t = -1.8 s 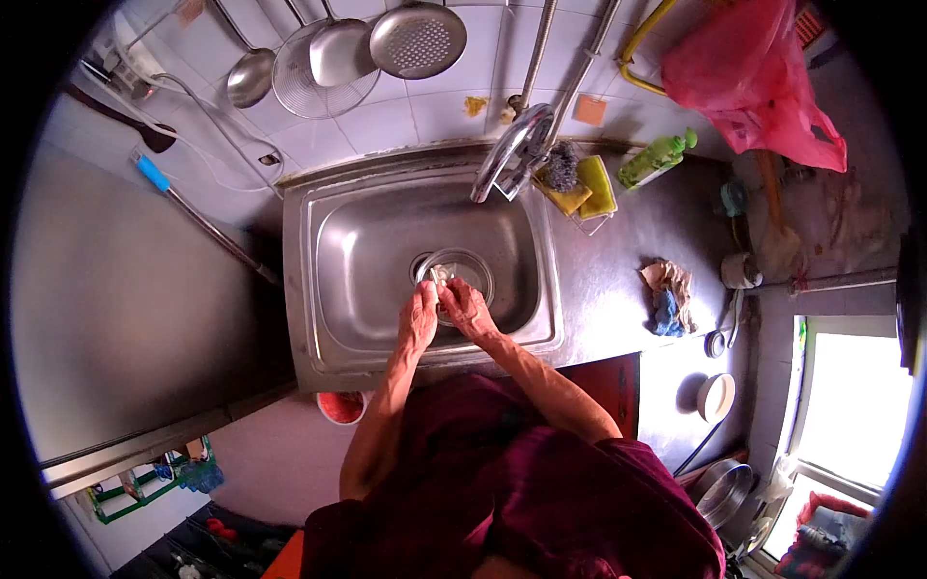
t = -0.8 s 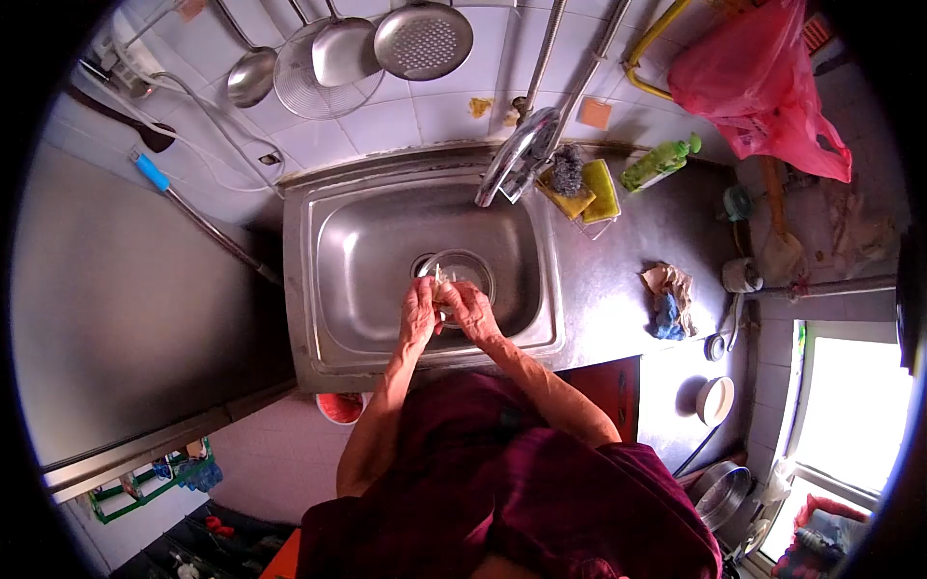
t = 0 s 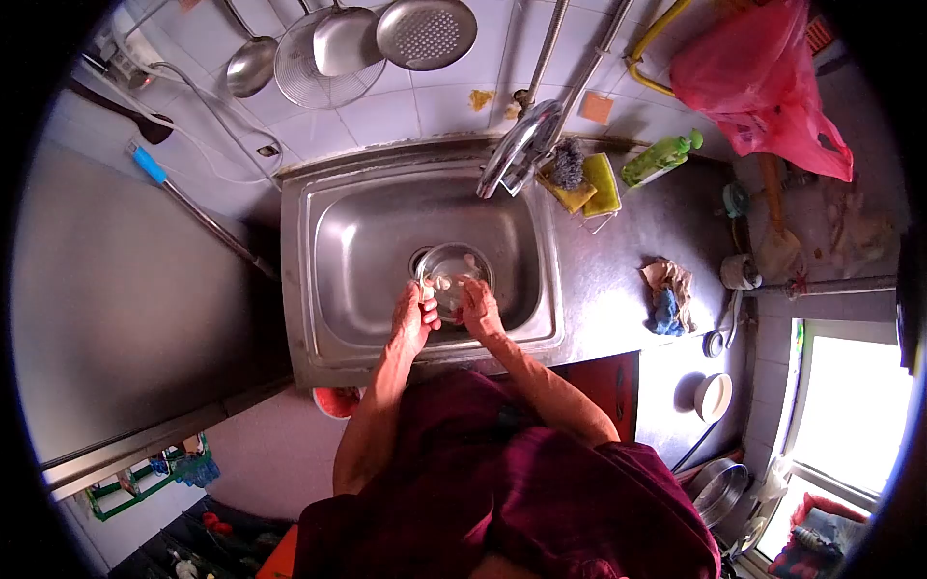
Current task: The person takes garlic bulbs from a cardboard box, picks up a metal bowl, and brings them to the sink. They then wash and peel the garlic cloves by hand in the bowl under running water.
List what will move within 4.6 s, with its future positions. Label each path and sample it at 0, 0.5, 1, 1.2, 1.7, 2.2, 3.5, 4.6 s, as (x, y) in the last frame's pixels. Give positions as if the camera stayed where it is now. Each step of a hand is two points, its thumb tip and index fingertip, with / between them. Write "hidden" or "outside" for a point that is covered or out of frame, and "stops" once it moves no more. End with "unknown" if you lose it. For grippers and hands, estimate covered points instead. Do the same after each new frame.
garlic bulb: (427, 291) (442, 288) (441, 294) (444, 293) (451, 279) (454, 279) hidden hidden
left hand: (413, 281)/(430, 286) (442, 287)/(450, 291) (426, 284)/(440, 288) (424, 274)/(436, 273) (441, 274)/(449, 269) (443, 266)/(448, 268) (447, 283)/(464, 290) (270, 433)/(263, 429)
right hand: (462, 289)/(457, 279) (452, 283)/(453, 288) (450, 298)/(451, 300) (458, 291)/(459, 292) (452, 283)/(447, 296) (457, 285)/(462, 284) (463, 289)/(454, 284) (470, 295)/(471, 291)

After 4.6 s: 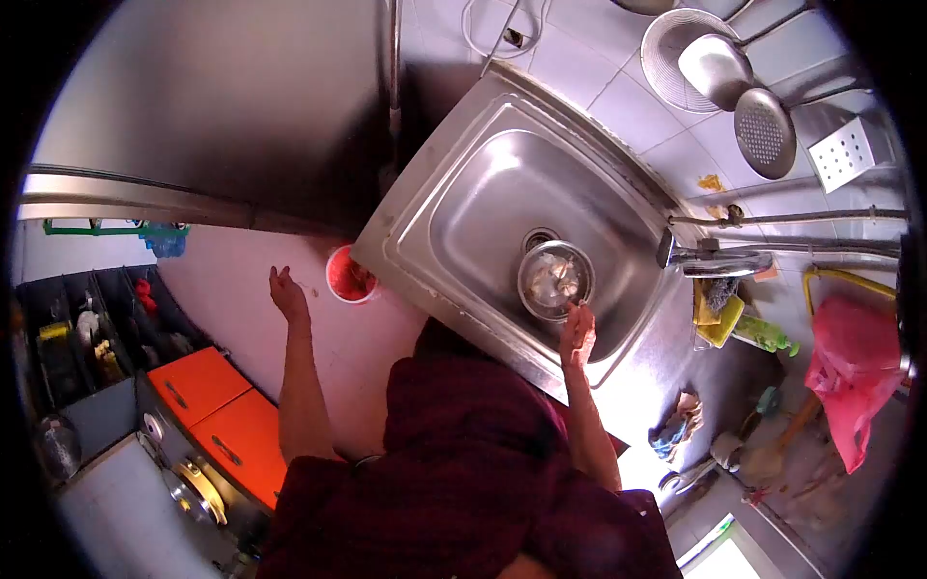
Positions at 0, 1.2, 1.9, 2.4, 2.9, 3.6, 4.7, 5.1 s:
garlic bulb: (559, 269) (562, 272) (578, 282) (583, 288) (570, 293) (564, 277) (556, 294) (563, 292)
left hand: (282, 275)/(276, 265) (479, 261)/(482, 254) (580, 269)/(585, 275) (587, 275)/(581, 293) (575, 276)/(561, 300) (561, 258)/(577, 285) (567, 261)/(545, 293) (571, 277)/(556, 288)
right hand: (574, 310)/(573, 306) (561, 276)/(566, 270) (601, 289)/(590, 289) (598, 290)/(580, 294) (582, 297)/(585, 301) (608, 296)/(588, 309) (571, 303)/(569, 294) (582, 297)/(574, 298)

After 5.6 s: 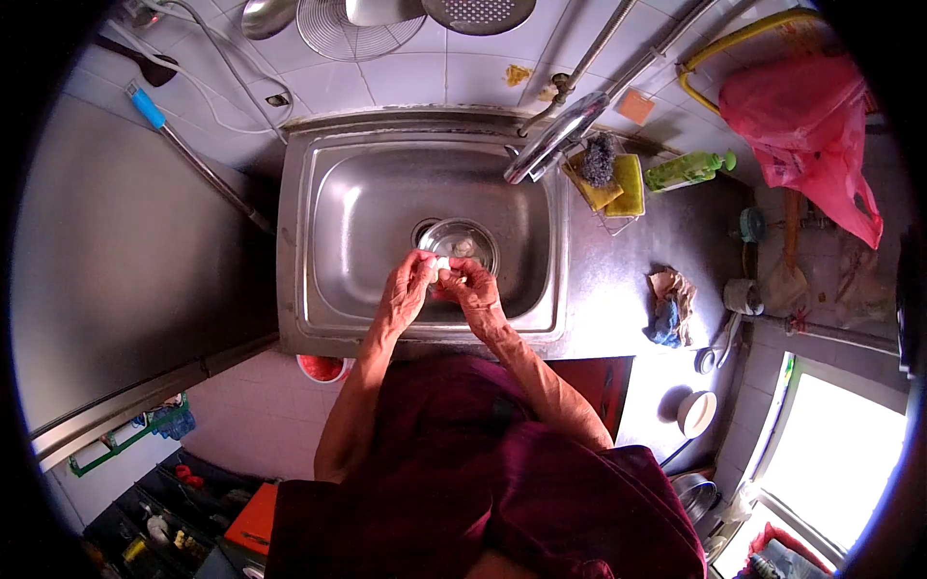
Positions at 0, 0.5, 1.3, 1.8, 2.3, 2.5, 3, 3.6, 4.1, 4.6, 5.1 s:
garlic bulb: (440, 266) (435, 275) (426, 283) (424, 276) (429, 275) (434, 270) (435, 261) (452, 270) (440, 272) (406, 279) (429, 281)
left hand: (429, 260)/(433, 265) (440, 270)/(431, 273) (397, 243)/(424, 274) (403, 244)/(425, 276) (396, 249)/(434, 264) (440, 257)/(445, 258) (419, 256)/(438, 242) (453, 272)/(455, 247) (435, 267)/(451, 249) (409, 277)/(400, 264) (428, 283)/(420, 267)
right hand: (444, 271)/(442, 266) (440, 280)/(441, 280) (444, 284)/(439, 282) (445, 276)/(448, 283) (451, 267)/(450, 274) (450, 268)/(451, 273) (478, 263)/(474, 262) (466, 267)/(459, 270) (475, 266)/(470, 271) (516, 272)/(513, 274) (512, 278)/(507, 287)

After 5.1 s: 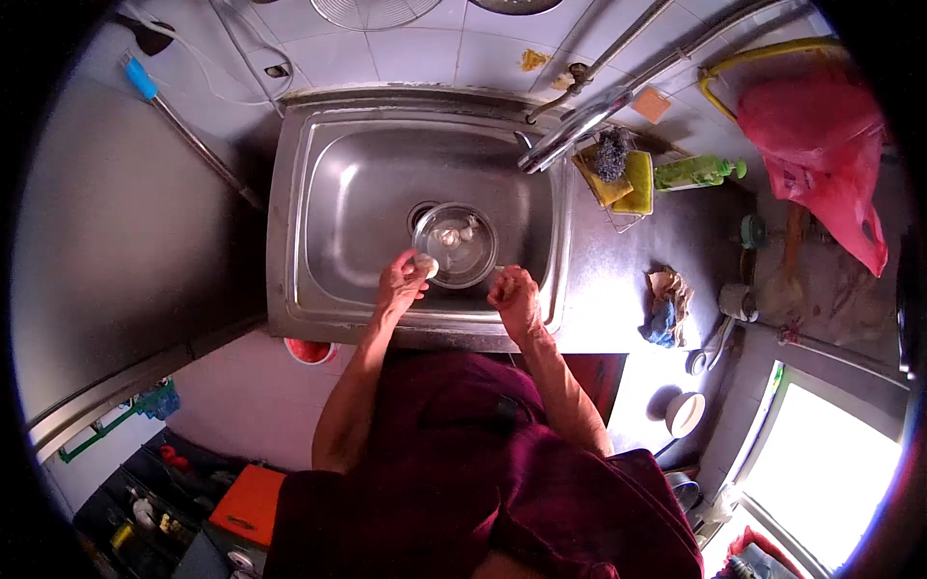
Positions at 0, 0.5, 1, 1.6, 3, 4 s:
garlic bulb: (426, 266) (442, 256) (453, 237) (458, 241) (465, 252) (471, 255)
left hand: (425, 269)/(417, 252) (421, 271)/(423, 260) (452, 242)/(448, 229) (454, 259)/(444, 233) (464, 263)/(466, 246) (465, 256)/(469, 237)
right hand: (513, 269)/(508, 278) (498, 269)/(495, 278) (510, 289)/(504, 283) (464, 260)/(462, 244) (479, 272)/(465, 260) (491, 267)/(470, 250)

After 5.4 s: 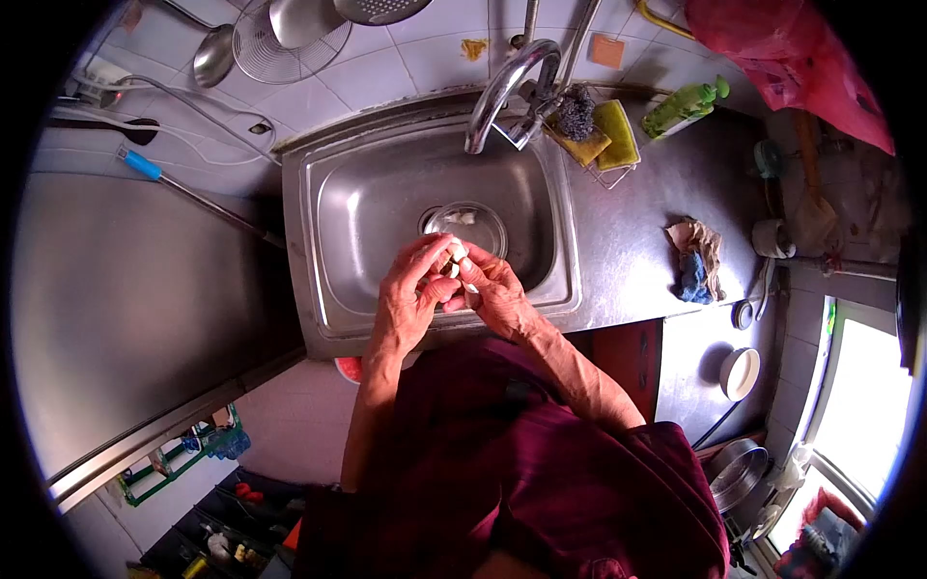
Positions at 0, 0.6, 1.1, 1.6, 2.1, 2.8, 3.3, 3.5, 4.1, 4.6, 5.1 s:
garlic bulb: (455, 256) (459, 257) (467, 253) (460, 254) (419, 273) (421, 267) (422, 249) (424, 249) (422, 251) (414, 256) (437, 280)
brownish garlic scrap: hidden hidden (428, 248) (392, 252) (361, 303) hidden hidden hidden hidden hidden hidden
left hand: (451, 272)/(447, 237) (461, 269)/(446, 246) (417, 250)/(431, 242) (379, 253)/(399, 242) (350, 310)/(351, 287) (303, 364)/(294, 360) (423, 263)/(415, 244) (416, 256)/(416, 242) (431, 256)/(415, 239) (410, 254)/(422, 256) (435, 282)/(436, 274)
right hand: (466, 262)/(445, 242) (484, 239)/(465, 244) (488, 239)/(457, 229) (482, 230)/(442, 232) (430, 248)/(399, 258) (438, 241)/(410, 248) (435, 254)/(427, 225) (441, 253)/(433, 231) (436, 255)/(435, 233) (457, 242)/(442, 243) (438, 279)/(445, 283)

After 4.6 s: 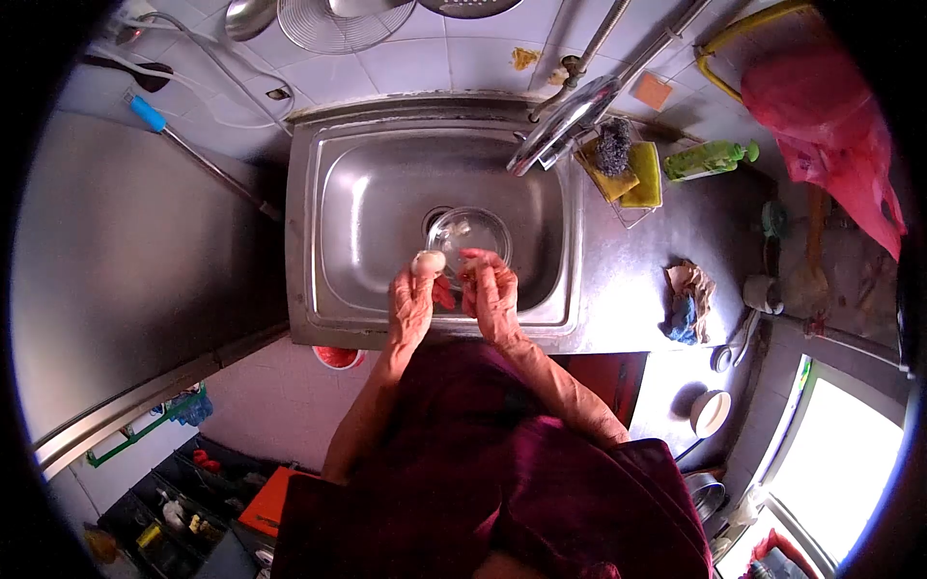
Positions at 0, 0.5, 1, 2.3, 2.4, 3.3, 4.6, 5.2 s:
garlic bulb: (429, 263) (446, 289) (451, 284) (435, 279) (438, 283) (433, 295) hidden (429, 295)
left hand: (426, 262)/(435, 264) (444, 292)/(444, 283) (451, 287)/(446, 278) (435, 285)/(433, 262) (437, 289)/(436, 268) (442, 287)/(444, 279) (438, 285)/(433, 290) (416, 272)/(429, 292)
right hand: (478, 260)/(461, 256) (447, 289)/(452, 293) (457, 303)/(459, 280) (484, 272)/(489, 253) (484, 274)/(492, 254) (448, 293)/(447, 293) (448, 305)/(449, 297) (465, 279)/(452, 297)

